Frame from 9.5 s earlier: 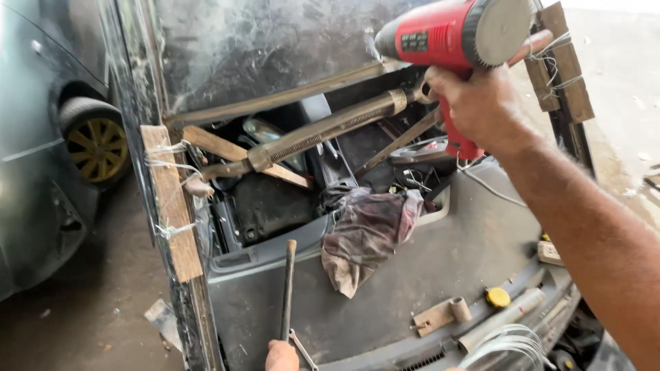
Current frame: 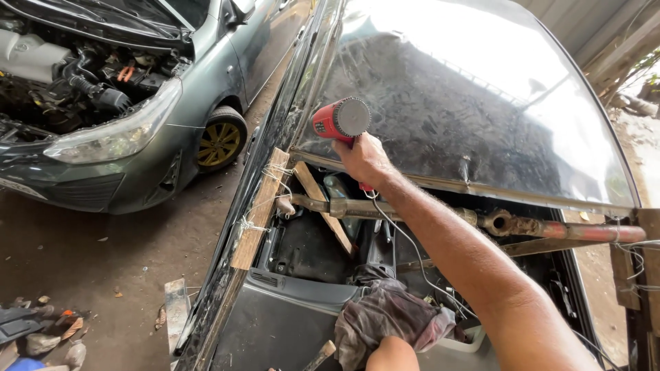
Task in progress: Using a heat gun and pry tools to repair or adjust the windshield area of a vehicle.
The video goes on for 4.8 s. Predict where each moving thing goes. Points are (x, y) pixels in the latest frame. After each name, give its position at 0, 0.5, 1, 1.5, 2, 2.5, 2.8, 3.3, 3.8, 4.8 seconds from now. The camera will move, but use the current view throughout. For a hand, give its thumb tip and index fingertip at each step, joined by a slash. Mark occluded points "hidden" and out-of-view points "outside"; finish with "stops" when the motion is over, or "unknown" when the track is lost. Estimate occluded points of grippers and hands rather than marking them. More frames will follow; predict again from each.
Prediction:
red heat gun: (342, 124) (349, 110) (341, 134) (447, 185) (481, 201) (457, 198) (469, 205) (427, 213) (419, 233) (455, 230)
long metal pry bar: hidden hidden hidden outside (273, 357) (246, 305) (225, 322) (209, 356) outside outside
right hand: (333, 145)/(342, 137) (343, 129)/(353, 122) (336, 156)/(344, 146) (442, 208)/(441, 207) (475, 221)/(471, 218) (451, 218)/(449, 218) (462, 228)/(460, 229) (425, 232)/(421, 232) (417, 253)/(415, 249) (452, 256)/(450, 254)

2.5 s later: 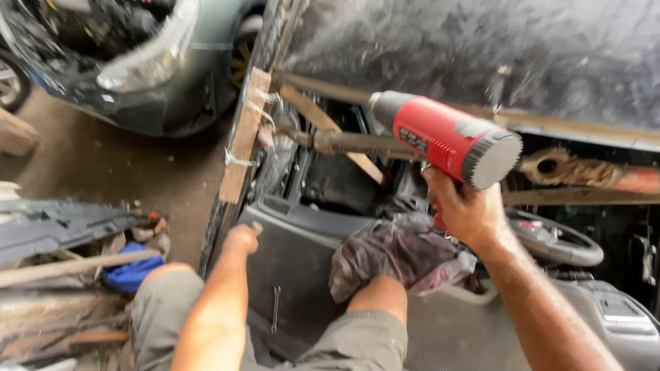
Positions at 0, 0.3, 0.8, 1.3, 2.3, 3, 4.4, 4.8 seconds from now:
red heat gun: (445, 142) (462, 155) (405, 160) (384, 189) (409, 196) outside (455, 195) (440, 193)
long metal pry bar: (254, 231) (235, 244) (215, 273) (158, 286) (87, 317) (407, 269) (230, 275) (251, 282)
left hand: (253, 244)/(252, 239) (243, 273)/(242, 263) (231, 271)/(218, 279) (165, 273)/(157, 280) (123, 286)/(120, 302) (426, 294)/(405, 274) (364, 226)/(367, 207) (236, 305)/(238, 303)
right hand: (430, 172)/(432, 170) (441, 188)/(442, 187) (396, 187)/(395, 186) (376, 215)/(380, 207) (397, 231)/(401, 226) outside/(614, 357) (424, 222)/(425, 206) (413, 218)/(415, 200)

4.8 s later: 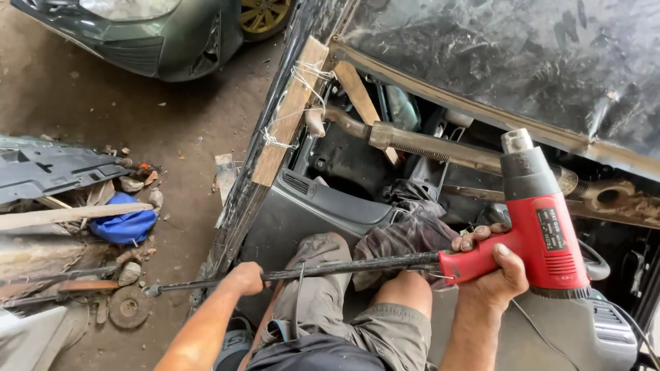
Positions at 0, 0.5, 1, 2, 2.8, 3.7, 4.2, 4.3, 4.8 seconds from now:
red heat gun: (536, 229) outside (639, 269) (503, 201) (427, 202) (448, 216) (444, 206) (435, 206) (451, 185)
long metal pry bar: (294, 273) (305, 241) (272, 243) (290, 246) (267, 259) (277, 246) (310, 210) stops
left hand: (261, 283)/(263, 280) (275, 277)/(258, 283) (253, 307)/(245, 311) (273, 278)/(263, 274) (263, 261)/(260, 254) (271, 261)/(263, 255) (273, 167)/(246, 145) (285, 150)/(256, 126) (299, 147)/(264, 127)
right hand: (501, 250)/(500, 228) (582, 249)/(597, 221) (562, 290)/(571, 262) (460, 227)/(467, 208) (402, 235)/(402, 222) (418, 244)/(420, 238) (413, 239)/(415, 232) (407, 240)/(410, 230) (420, 222)/(425, 212)

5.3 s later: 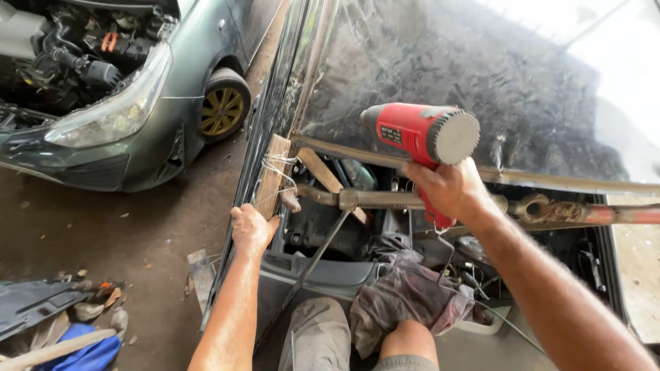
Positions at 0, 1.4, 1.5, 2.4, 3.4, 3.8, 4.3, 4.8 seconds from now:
red heat gun: (423, 136) (368, 50) (370, 50) (396, 19) (404, 8) (455, 4) (409, 19) (350, 65)
right hand: (407, 168)/(410, 161) (354, 83)/(364, 78) (357, 83)/(367, 76) (385, 49)/(392, 43) (389, 34)/(398, 22) (435, 32)/(445, 21) (395, 50)/(403, 40) (347, 92)/(354, 82)

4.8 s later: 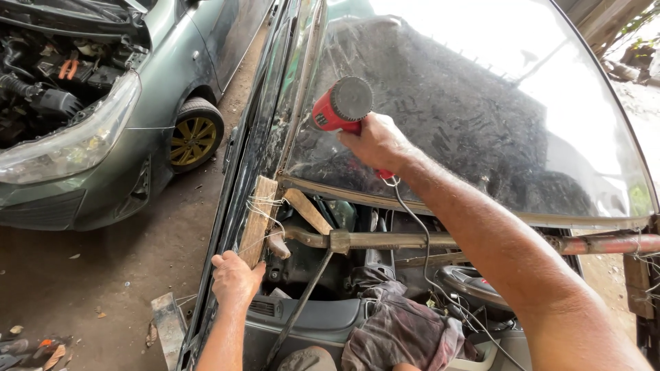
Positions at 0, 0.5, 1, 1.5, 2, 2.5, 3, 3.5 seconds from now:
red heat gun: (343, 109) (417, 70) (356, 105) (364, 101) (429, 63) (359, 147) (387, 99) (334, 140)
right hand: (341, 136)/(346, 125) (401, 99)/(410, 89) (352, 133)/(359, 124) (360, 128)/(365, 118) (415, 97)/(420, 90) (361, 180)/(359, 163) (382, 128)/(388, 117) (337, 171)/(339, 156)

